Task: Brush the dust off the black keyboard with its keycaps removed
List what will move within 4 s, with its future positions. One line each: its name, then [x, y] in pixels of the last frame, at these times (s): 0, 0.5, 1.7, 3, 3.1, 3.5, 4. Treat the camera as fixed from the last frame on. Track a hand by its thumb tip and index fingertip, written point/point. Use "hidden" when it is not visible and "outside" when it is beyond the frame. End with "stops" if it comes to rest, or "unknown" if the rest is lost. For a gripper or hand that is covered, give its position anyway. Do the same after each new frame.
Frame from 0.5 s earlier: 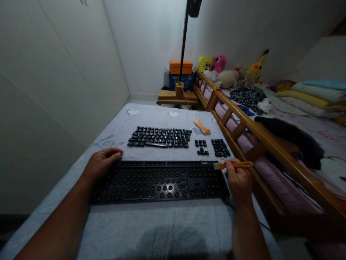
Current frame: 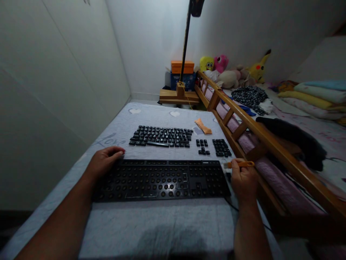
small orange-handled brush: [238, 165] [226, 167] [236, 170] [228, 176] [226, 176] [242, 175] [239, 176]
right hand: [232, 161]/[228, 164] [222, 164]/[219, 167] [230, 167]/[226, 170] [224, 172]/[220, 177] [221, 173]/[218, 178] [236, 172]/[231, 173] [233, 173]/[228, 174]

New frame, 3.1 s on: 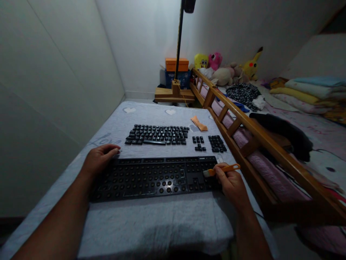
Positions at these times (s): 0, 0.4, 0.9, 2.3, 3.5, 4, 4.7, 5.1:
small orange-handled brush: [222, 170] [237, 168] [234, 169] [236, 174] [207, 180] [204, 183] stops
right hand: [217, 167]/[214, 173] [231, 166]/[227, 167] [228, 167]/[224, 168] [230, 170]/[228, 178] [203, 177]/[201, 184] [199, 181]/[197, 187] stops

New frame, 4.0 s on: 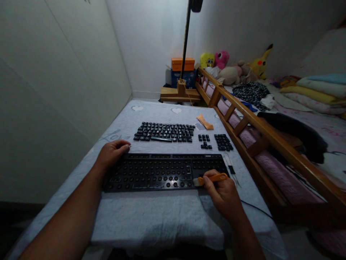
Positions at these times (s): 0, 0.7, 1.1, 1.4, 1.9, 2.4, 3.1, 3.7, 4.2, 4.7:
small orange-handled brush: [210, 179] [212, 178] [212, 180] [218, 178] [211, 181] [213, 181] [214, 180] [215, 181] [216, 178] [222, 181]
right hand: [206, 177]/[204, 183] [208, 175]/[206, 181] [208, 176]/[206, 182] [215, 175]/[212, 180] [208, 178]/[204, 183] [210, 177]/[206, 183] [210, 178]/[206, 182] [209, 178]/[207, 184] [210, 176]/[207, 181] [215, 178]/[214, 185]

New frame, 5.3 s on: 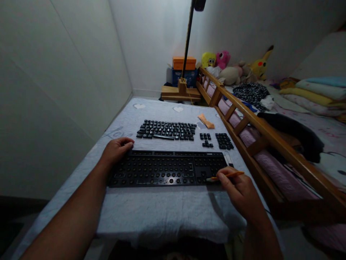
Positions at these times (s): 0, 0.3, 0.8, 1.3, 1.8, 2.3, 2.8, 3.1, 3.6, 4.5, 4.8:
small orange-handled brush: [225, 176] [223, 178] [225, 177] [216, 175] [216, 176] [219, 179] [223, 178] [222, 178] [218, 174] [217, 178] [216, 179]
right hand: [219, 173]/[217, 180] [218, 174]/[216, 181] [219, 173]/[216, 180] [212, 173]/[210, 180] [212, 174]/[211, 182] [214, 174]/[213, 184] [217, 174]/[217, 182] [217, 174]/[216, 181] [212, 172]/[210, 178] [214, 177]/[211, 181] [213, 177]/[209, 182]

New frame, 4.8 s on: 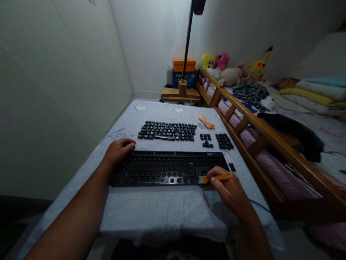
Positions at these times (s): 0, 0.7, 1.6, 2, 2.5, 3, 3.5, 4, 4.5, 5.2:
small orange-handled brush: [216, 178] [220, 163] [209, 157] [208, 155] [213, 155] [215, 155] [211, 157] [218, 153] [215, 157] [215, 156]
right hand: [213, 177]/[209, 182] [217, 162]/[213, 165] [208, 155]/[206, 158] [205, 153]/[203, 158] [210, 152]/[208, 156] [213, 152]/[211, 157] [210, 154]/[208, 159] [216, 153]/[212, 154] [212, 155]/[209, 158] [212, 154]/[210, 159]

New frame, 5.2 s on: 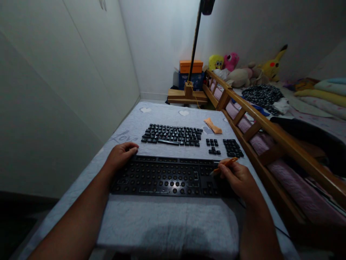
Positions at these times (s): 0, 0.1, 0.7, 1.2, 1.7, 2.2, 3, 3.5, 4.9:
small orange-handled brush: [223, 167] [223, 166] [225, 168] [227, 165] [224, 165] [223, 169] [219, 169] [222, 167] [216, 168]
right hand: [219, 165]/[218, 169] [219, 164]/[217, 167] [221, 166]/[219, 171] [224, 165]/[220, 166] [220, 165]/[216, 167] [220, 167]/[217, 172] [216, 168]/[212, 171] [219, 166]/[215, 168] [211, 165]/[209, 168]

